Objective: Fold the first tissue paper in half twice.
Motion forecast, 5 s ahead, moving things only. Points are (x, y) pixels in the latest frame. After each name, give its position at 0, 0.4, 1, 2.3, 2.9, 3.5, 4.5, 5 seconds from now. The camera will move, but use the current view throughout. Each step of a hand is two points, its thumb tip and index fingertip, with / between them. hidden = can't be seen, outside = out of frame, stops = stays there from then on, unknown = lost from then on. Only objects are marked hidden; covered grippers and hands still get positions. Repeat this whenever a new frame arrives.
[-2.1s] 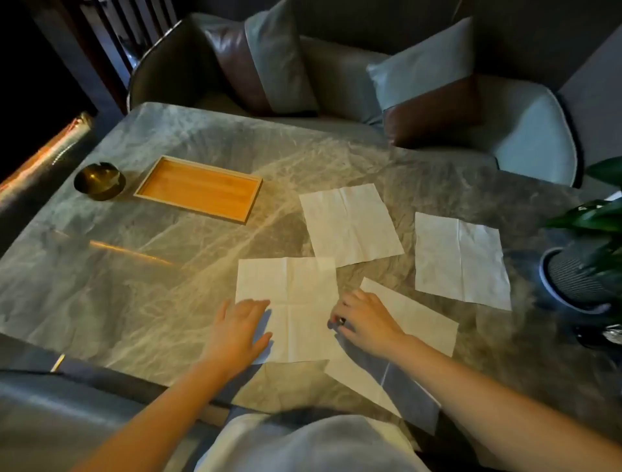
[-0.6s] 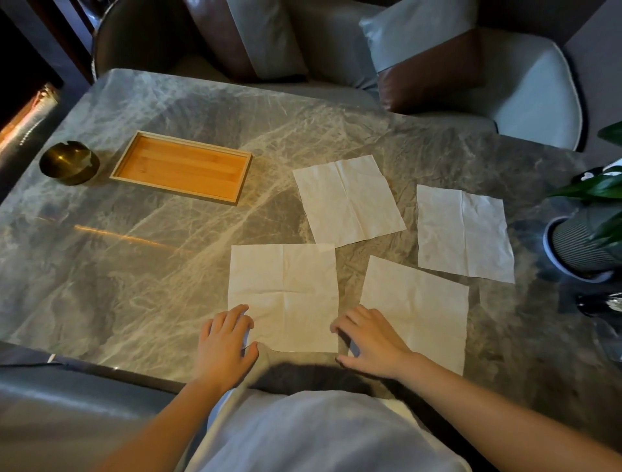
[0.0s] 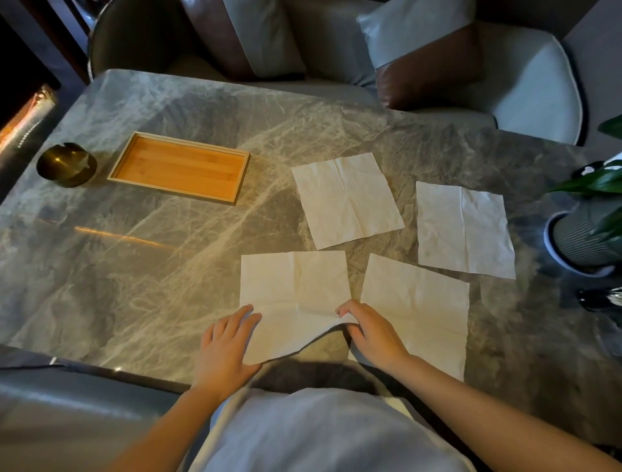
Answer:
white tissue paper: (296, 305) (295, 308) (292, 303) (293, 303) (300, 279) (301, 287) (297, 306) (301, 306)
left hand: (272, 358)/(259, 318) (248, 339)/(256, 321) (241, 318)/(237, 315) (280, 323)/(280, 305) (269, 325)/(268, 302) (275, 328)/(277, 292) (265, 327)/(273, 322) (278, 329)/(279, 334)
right hand: (343, 323)/(338, 318) (346, 330)/(342, 320) (340, 306)/(344, 293) (304, 327)/(303, 319) (324, 312)/(325, 305) (339, 330)/(327, 313) (329, 335)/(323, 321) (329, 325)/(327, 322)

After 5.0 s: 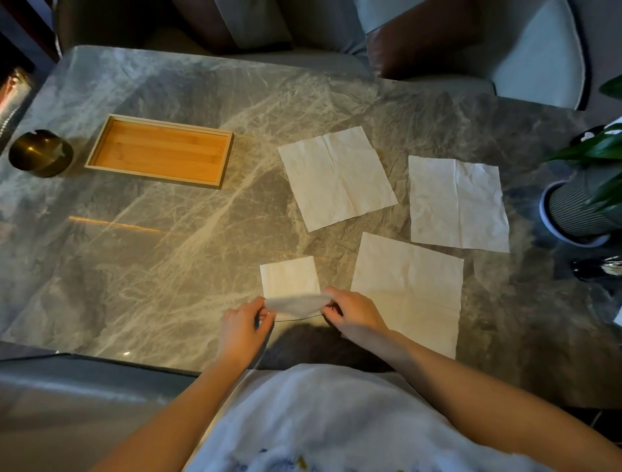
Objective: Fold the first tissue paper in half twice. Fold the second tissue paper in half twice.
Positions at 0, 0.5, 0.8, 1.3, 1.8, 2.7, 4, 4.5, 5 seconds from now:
left hand: (270, 313)/(271, 318) (267, 304)/(264, 316) (270, 302)/(266, 312) (268, 303)/(266, 309) (270, 304)/(262, 285) (280, 311)/(282, 279) (264, 311)/(262, 263) (307, 334)/(322, 297) (349, 342)/(360, 314)
right hand: (321, 306)/(319, 304) (318, 297)/(325, 300) (321, 302)/(328, 303) (324, 301)/(325, 298) (319, 298)/(323, 290) (311, 312)/(299, 274) (315, 318)/(309, 278) (351, 349)/(350, 323) (437, 360)/(435, 341)

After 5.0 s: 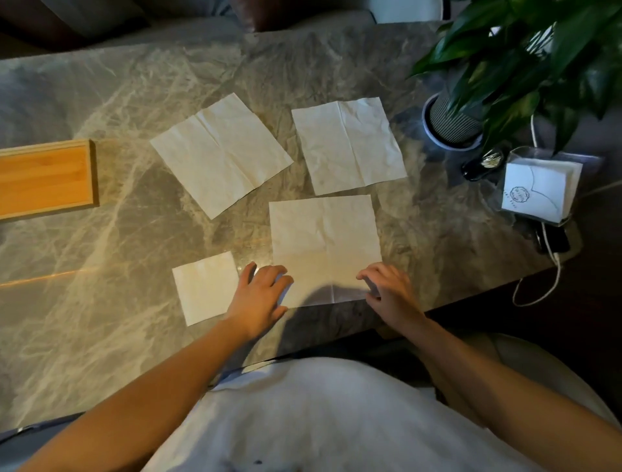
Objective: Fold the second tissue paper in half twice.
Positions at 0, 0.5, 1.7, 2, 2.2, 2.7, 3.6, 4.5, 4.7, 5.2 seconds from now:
left hand: (283, 310)/(287, 281) (305, 301)/(296, 265) (274, 272)/(270, 265) (272, 275)/(270, 268) (276, 277)/(265, 259) (312, 281)/(309, 282) (294, 266)/(284, 238) (310, 297)/(307, 259) (314, 297)/(309, 262) (293, 286)/(300, 274)
right hand: (366, 295)/(360, 280) (365, 268)/(364, 269) (369, 258)/(372, 264) (367, 260)/(374, 268) (366, 266)/(372, 265) (321, 278)/(323, 278) (329, 272)/(328, 277) (358, 274)/(350, 266) (357, 267)/(348, 264) (352, 282)/(344, 273)

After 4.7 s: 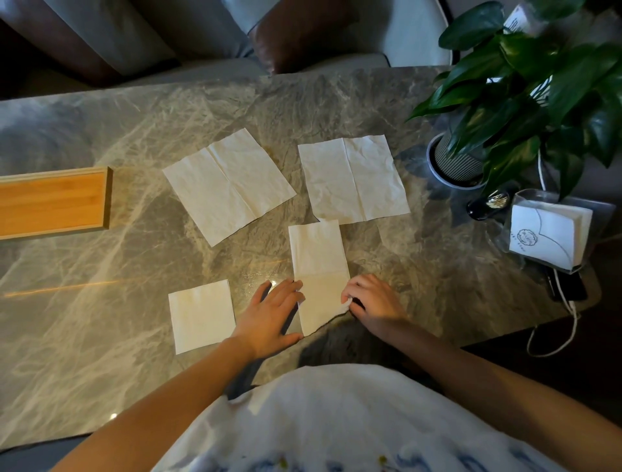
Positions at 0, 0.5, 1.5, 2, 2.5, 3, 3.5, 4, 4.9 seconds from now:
white tissue paper: (321, 276) (317, 287) (319, 288) (319, 289) (319, 289) (320, 289) (313, 289) (316, 289) (323, 288)
left hand: (306, 333)/(304, 295) (286, 319)/(293, 308) (289, 300)/(286, 307) (293, 299)/(289, 296) (293, 301)/(288, 283) (302, 309)/(306, 276) (302, 309)/(299, 271) (297, 308)/(285, 265) (325, 307)/(309, 298)
right hand: (353, 303)/(343, 300) (347, 319)/(338, 310) (342, 300)/(346, 305) (343, 301)/(346, 302) (341, 297)/(344, 289) (342, 298)/(347, 281) (323, 306)/(316, 266) (340, 310)/(335, 265) (340, 310)/(335, 266)

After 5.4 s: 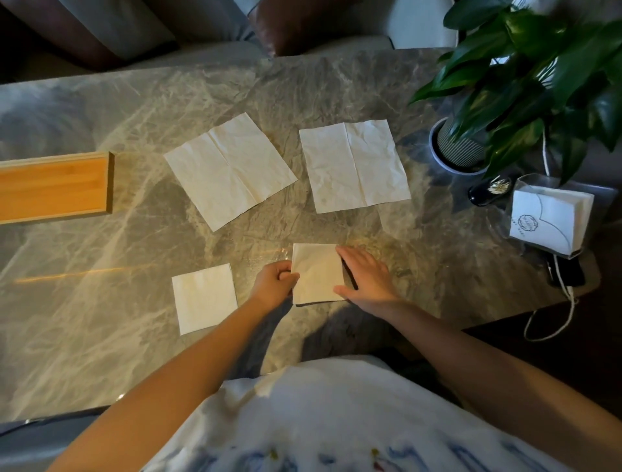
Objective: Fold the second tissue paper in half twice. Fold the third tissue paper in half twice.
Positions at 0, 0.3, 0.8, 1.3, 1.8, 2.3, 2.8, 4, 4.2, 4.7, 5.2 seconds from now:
white tissue paper: (318, 273) (295, 281) (223, 297) (200, 296) (204, 297) stops
white tissue paper: (229, 170) (229, 170) (229, 170) (229, 170) (229, 170) (229, 170) (229, 170) (228, 169) (228, 169) (218, 206) (211, 211)
left hand: (290, 279)/(295, 284) (266, 283)/(273, 284) (192, 306)/(199, 315) (170, 306)/(181, 291) (174, 308)/(179, 300) (179, 309)/(186, 296) (178, 307)/(183, 297) (219, 215)/(205, 188) (220, 218)/(205, 190) (180, 241)/(183, 221) (182, 259)/(179, 228)
right hand: (334, 287)/(339, 244) (325, 273)/(326, 266) (253, 280)/(247, 278) (230, 276)/(222, 279) (232, 281)/(229, 280) (227, 281)/(228, 272) (230, 282)/(233, 269) (261, 195)/(263, 168) (264, 192)/(263, 171) (266, 237)/(255, 216) (250, 221)/(252, 222)

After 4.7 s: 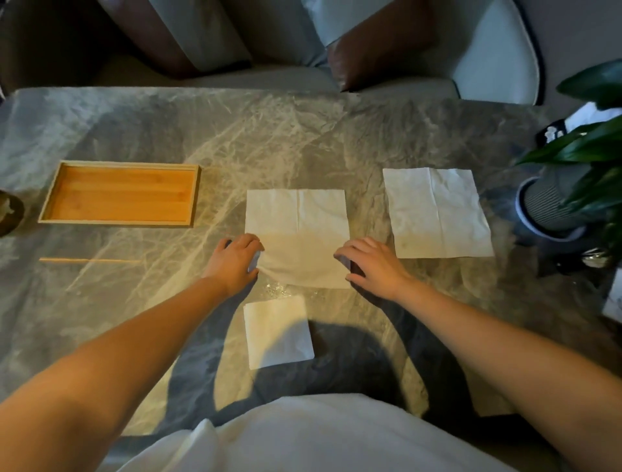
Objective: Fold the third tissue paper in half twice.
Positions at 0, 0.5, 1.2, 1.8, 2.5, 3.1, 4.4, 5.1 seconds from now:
white tissue paper: (298, 236) (291, 240) (293, 232) (294, 247) (294, 256) (289, 260) (286, 238) (306, 246)
left hand: (257, 267)/(262, 246) (258, 287)/(257, 253) (252, 275)/(254, 259) (258, 274)/(245, 245) (249, 280)/(241, 256) (261, 274)/(259, 255) (290, 277)/(295, 250) (277, 272)/(289, 248)
right hand: (345, 276)/(336, 252) (331, 257)/(333, 259) (341, 242)/(343, 246) (337, 250)/(335, 249) (340, 257)/(350, 263) (317, 263)/(318, 253) (328, 271)/(316, 260) (331, 282)/(326, 269)

